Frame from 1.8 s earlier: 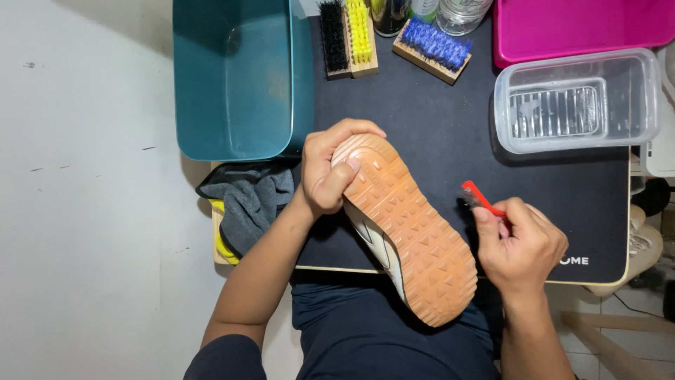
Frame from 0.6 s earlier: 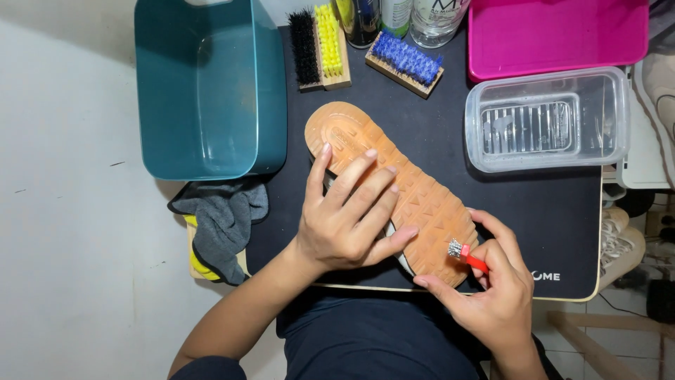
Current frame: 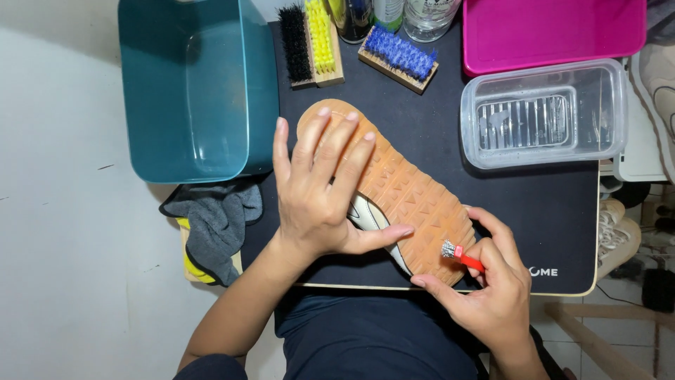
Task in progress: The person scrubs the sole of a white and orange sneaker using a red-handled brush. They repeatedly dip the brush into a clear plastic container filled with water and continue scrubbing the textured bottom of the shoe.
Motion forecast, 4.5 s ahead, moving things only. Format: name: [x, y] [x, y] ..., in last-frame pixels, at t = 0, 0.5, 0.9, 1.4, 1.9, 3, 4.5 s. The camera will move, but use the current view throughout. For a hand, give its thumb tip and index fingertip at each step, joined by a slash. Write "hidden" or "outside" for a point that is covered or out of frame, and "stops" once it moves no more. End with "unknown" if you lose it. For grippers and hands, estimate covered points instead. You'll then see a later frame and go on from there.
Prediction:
white sneaker with orange sole: [388, 193] [379, 183] [377, 187] [377, 187] [376, 190] [370, 222] [371, 229]
red-handled brush: [472, 263] [587, 210] [531, 116] [535, 115] [578, 113] [449, 210] [451, 235]
left hand: [415, 227]/[370, 138] [384, 198]/[354, 140] [379, 198]/[346, 141] [370, 186]/[331, 134] [326, 149]/[304, 104] [327, 165]/[338, 130] [330, 168]/[344, 133]
right hand: [413, 279]/[464, 269] [581, 219]/[578, 187] [585, 150]/[526, 110] [590, 133]/[536, 109] [567, 103]/[606, 125] [408, 195]/[444, 224] [413, 224]/[438, 250]

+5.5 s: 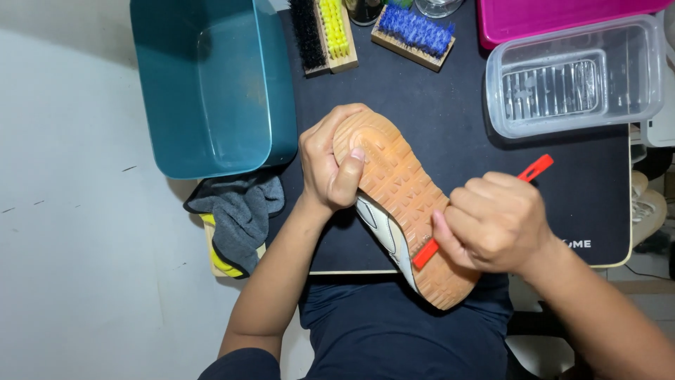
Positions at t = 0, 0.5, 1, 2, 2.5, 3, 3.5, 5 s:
red-handled brush: [481, 211] [490, 194] [510, 163] [493, 203] [500, 196] [623, 89] [560, 90] [486, 225]
right hand: [442, 201]/[476, 227] [440, 185]/[474, 214] [455, 162]/[492, 194] [442, 187]/[475, 219] [463, 176]/[489, 212] [639, 92]/[640, 103] [576, 90]/[578, 83] [456, 213]/[489, 235]

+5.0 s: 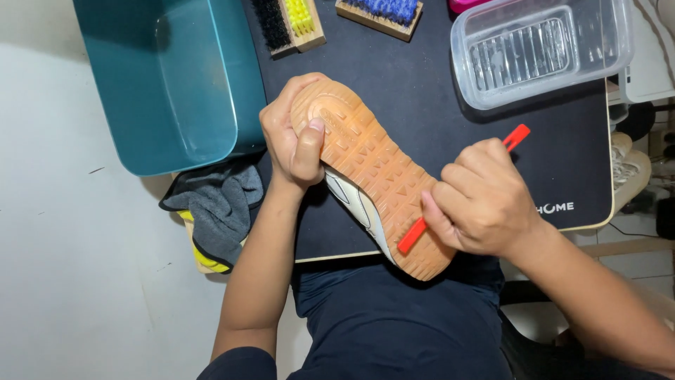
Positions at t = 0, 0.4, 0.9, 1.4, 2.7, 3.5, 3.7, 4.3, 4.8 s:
red-handled brush: [462, 190] [479, 168] [473, 179] [467, 176] [486, 158] [479, 185] [501, 153] [512, 161] [494, 186]
right hand: [431, 180]/[466, 200] [443, 162]/[473, 183] [432, 177]/[460, 198] [431, 167]/[461, 191] [449, 146]/[481, 182] [444, 161]/[476, 197] [456, 142]/[489, 181] [478, 148]/[498, 186] [465, 165]/[493, 201]

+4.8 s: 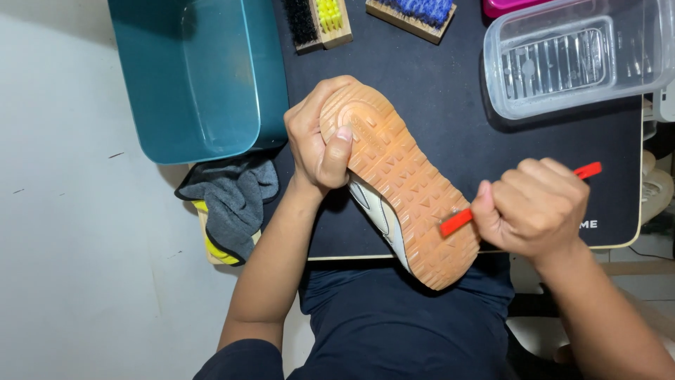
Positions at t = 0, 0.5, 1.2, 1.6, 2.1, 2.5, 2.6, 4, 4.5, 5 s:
white sneaker with orange sole: [399, 185] [399, 188] [397, 188] [392, 189] [390, 191] [390, 197] [394, 204] [421, 188] [406, 201] [413, 193]
red-handled brush: [519, 198] [535, 186] [510, 190] [499, 191] [545, 169] [572, 204] [573, 205] [582, 204] [575, 201] [569, 200]
left hand: [346, 128]/[357, 91] [346, 132]/[358, 92] [347, 136]/[361, 96] [345, 138]/[358, 96] [341, 140]/[358, 99] [343, 137]/[367, 94] [342, 134]/[369, 95] [352, 142]/[327, 101] [355, 180]/[310, 145] [352, 174]/[343, 148]
right hand: [490, 175]/[516, 214] [493, 169]/[521, 209] [470, 167]/[507, 208] [454, 174]/[492, 209] [527, 145]/[549, 196] [584, 177]/[579, 223] [581, 176]/[577, 222] [628, 181]/[604, 232] [611, 172]/[602, 225] [601, 167]/[591, 222]

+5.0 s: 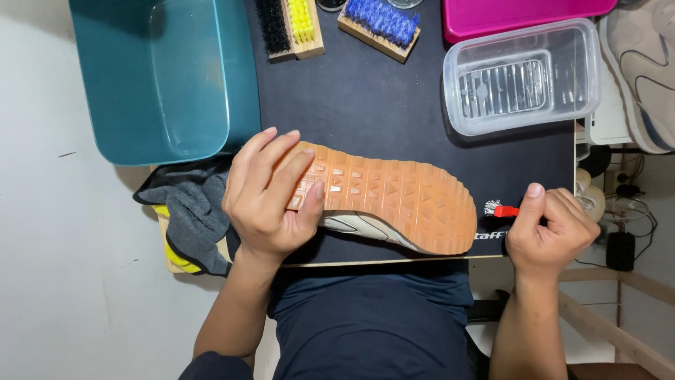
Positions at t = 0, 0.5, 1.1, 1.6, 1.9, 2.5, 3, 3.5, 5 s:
white sneaker with orange sole: [374, 202] [374, 200] [367, 205] [367, 207] [370, 202] [385, 187] [373, 191] [371, 195] [377, 186]
red-handled brush: [516, 212] [515, 212] [513, 212] [511, 215] [511, 214] [512, 214] [555, 109] [502, 84] [599, 116]
left hand: [317, 182]/[309, 157] [326, 188]/[321, 188] [327, 192]/[316, 196] [289, 192]/[269, 159] [294, 158]/[283, 137] [363, 87]/[361, 71] [347, 90]/[357, 69] [343, 92]/[356, 72] [348, 91]/[366, 78]
right hand: [542, 184]/[534, 232] [541, 184]/[533, 231] [540, 185]/[531, 232] [538, 187]/[533, 235] [539, 186]/[536, 237] [545, 184]/[528, 236] [558, 115]/[548, 100] [547, 98]/[504, 69] [614, 118]/[615, 115]

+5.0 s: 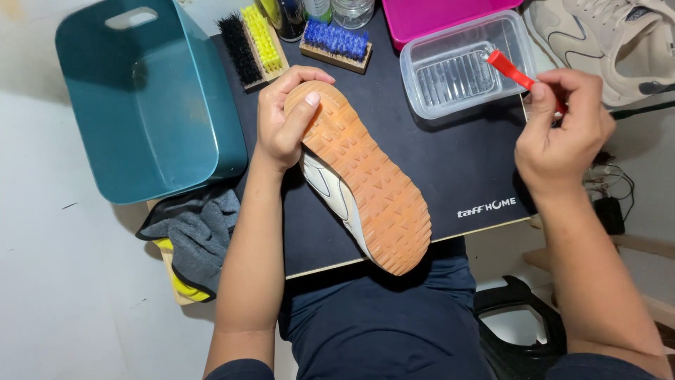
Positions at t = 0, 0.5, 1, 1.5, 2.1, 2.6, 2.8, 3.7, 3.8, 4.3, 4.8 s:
red-handled brush: [529, 84] [502, 97] [507, 114] [497, 102] [457, 193] [465, 189] [443, 210] [458, 209] [441, 222] [457, 208] [454, 207]
right hand: [540, 83]/[542, 81] [516, 103]/[514, 102] [522, 106]/[516, 122] [508, 101]/[509, 113] [435, 183]/[460, 202] [450, 182]/[466, 205] [424, 202]/[443, 224] [442, 201]/[457, 224] [435, 208]/[451, 231] [444, 197]/[457, 224] [449, 194]/[459, 220]

